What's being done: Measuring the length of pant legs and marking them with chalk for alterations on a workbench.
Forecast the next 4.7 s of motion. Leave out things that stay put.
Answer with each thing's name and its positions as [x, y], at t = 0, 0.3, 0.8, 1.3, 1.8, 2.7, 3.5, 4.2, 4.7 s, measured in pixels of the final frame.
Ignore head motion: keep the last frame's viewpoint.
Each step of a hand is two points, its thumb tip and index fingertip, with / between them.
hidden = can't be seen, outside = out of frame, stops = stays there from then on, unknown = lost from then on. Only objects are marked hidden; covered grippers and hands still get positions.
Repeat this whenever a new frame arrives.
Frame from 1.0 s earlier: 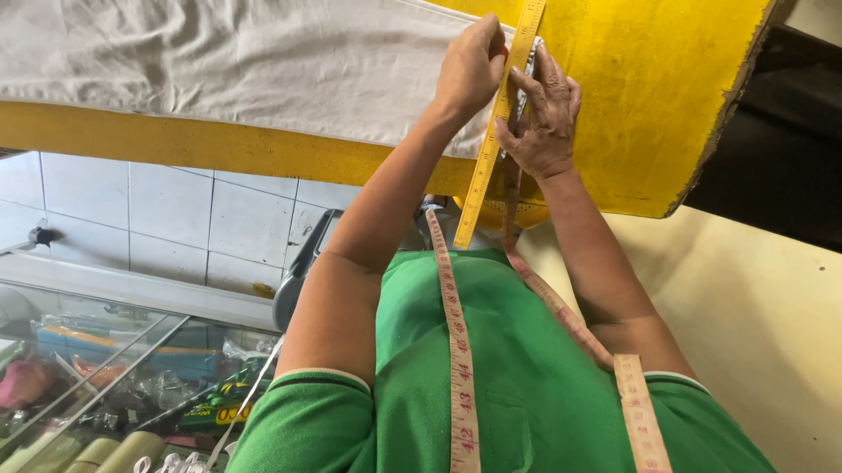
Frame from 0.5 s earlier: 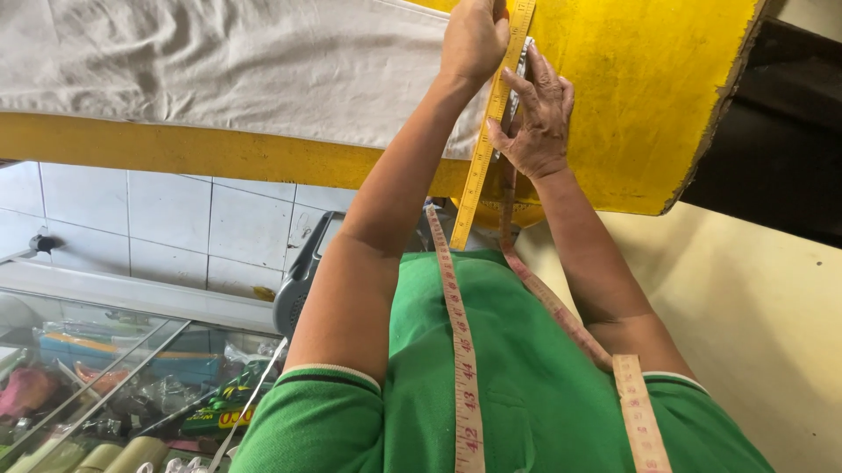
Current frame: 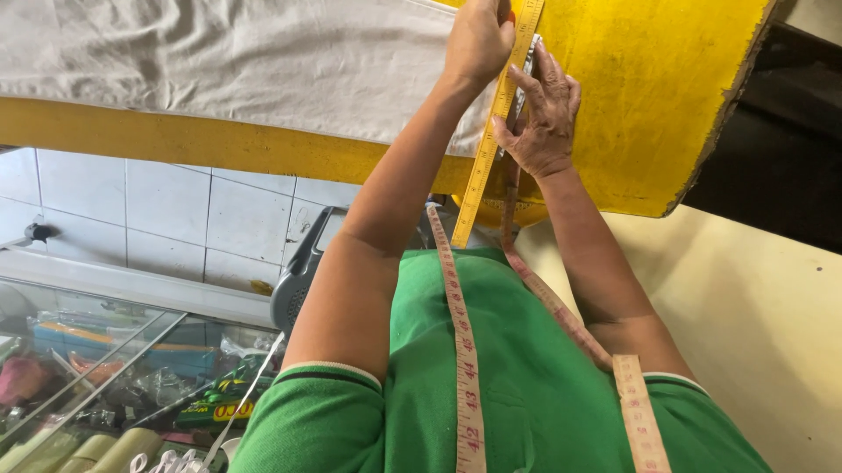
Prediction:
yellow ruler: [500, 110] [497, 107] [495, 111] [497, 112] [498, 110] [501, 106] [521, 103] [583, 91] [593, 44]
orange tailor's chalk: hidden [498, 58] [483, 114] [478, 126] [474, 139] hidden hidden hidden [501, 149]
left hand: [504, 21]/[505, 29] [493, 62]/[493, 60] [473, 121]/[473, 117] [463, 148]/[467, 146] [466, 141]/[466, 139] [457, 206]/[451, 204] [491, 222]/[488, 218] [527, 202]/[522, 204] [498, 133]/[496, 123]
right hand: [499, 116]/[509, 71] [494, 113]/[507, 68] [485, 113]/[508, 69] [488, 113]/[510, 67] [489, 114]/[511, 68] [493, 110]/[510, 69] [499, 144]/[548, 97] [567, 128]/[600, 78] [503, 142]/[514, 112]

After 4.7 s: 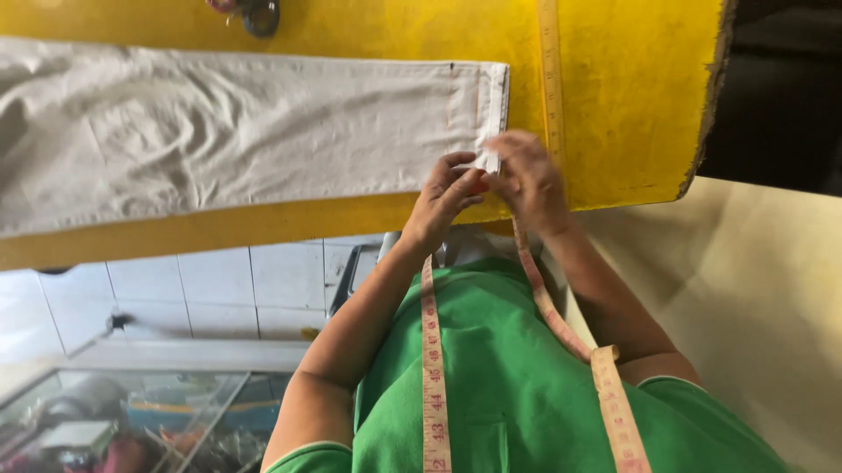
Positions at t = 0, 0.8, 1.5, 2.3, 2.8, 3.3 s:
yellow ruler: [551, 79] [551, 79] [564, 49] outside hidden hidden
orange tailor's chalk: [482, 181] [530, 136] [595, 128] outside hidden hidden
left hand: [473, 171]/[473, 157] [441, 120]/[435, 84] [443, 117]/[435, 87] [446, 115]/[439, 86] [443, 108]/[434, 83] [333, 35]/[333, 12]
right hand: [482, 175]/[486, 145] [538, 136]/[527, 123] [571, 131]/[599, 116] outside outside [493, 124]/[495, 101]

